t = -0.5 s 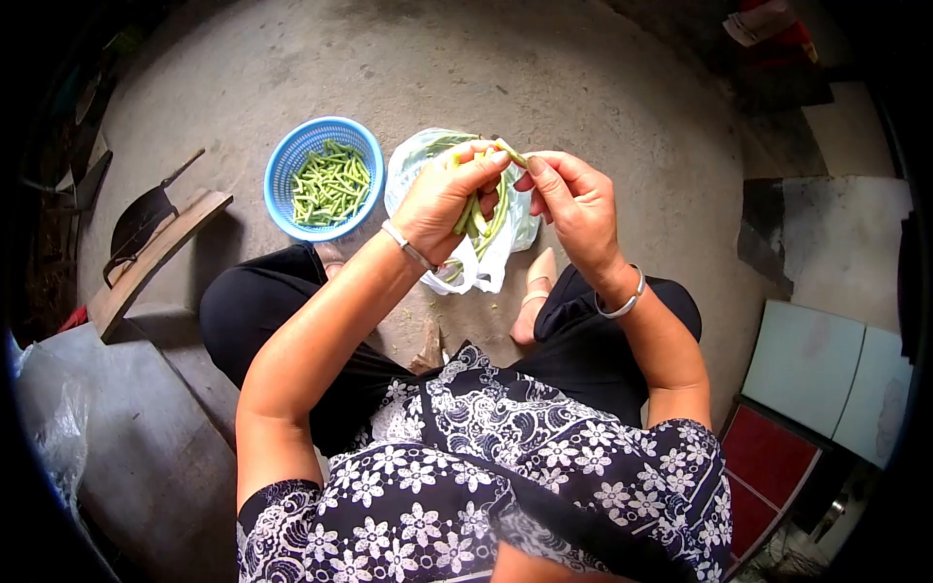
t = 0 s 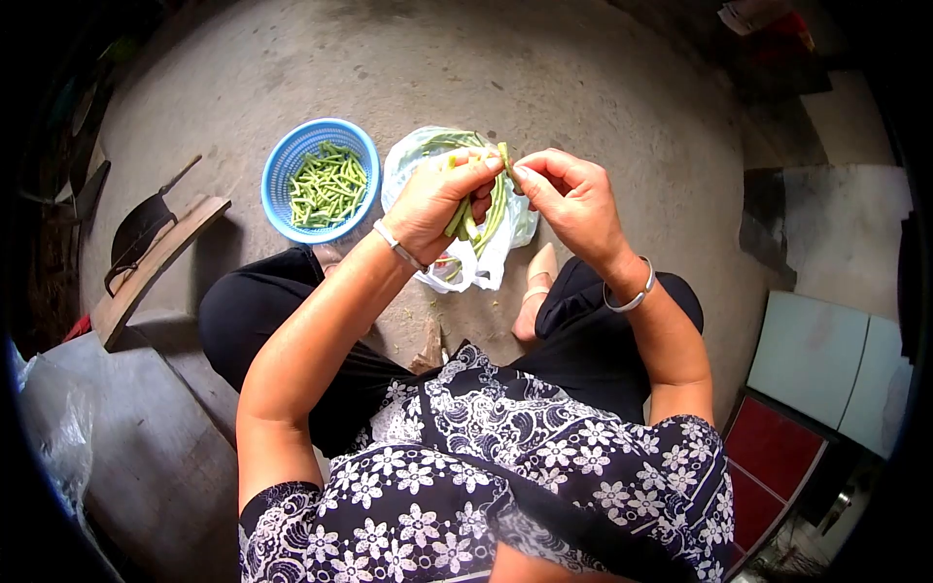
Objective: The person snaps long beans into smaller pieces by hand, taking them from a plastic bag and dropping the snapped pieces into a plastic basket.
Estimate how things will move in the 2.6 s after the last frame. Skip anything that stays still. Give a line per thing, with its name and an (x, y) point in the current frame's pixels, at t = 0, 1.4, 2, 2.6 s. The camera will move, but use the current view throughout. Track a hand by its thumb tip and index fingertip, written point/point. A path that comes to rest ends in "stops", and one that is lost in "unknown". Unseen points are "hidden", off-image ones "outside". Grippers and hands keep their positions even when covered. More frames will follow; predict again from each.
handful of green long bean pieces: (480, 207) (477, 208) (402, 174) hidden
left hand: (501, 157)/(495, 174) (498, 157)/(504, 176) (408, 129)/(412, 137) (305, 121)/(299, 133)
right hand: (520, 175)/(516, 177) (533, 164)/(521, 168) (560, 148)/(543, 157) (532, 219)/(528, 216)

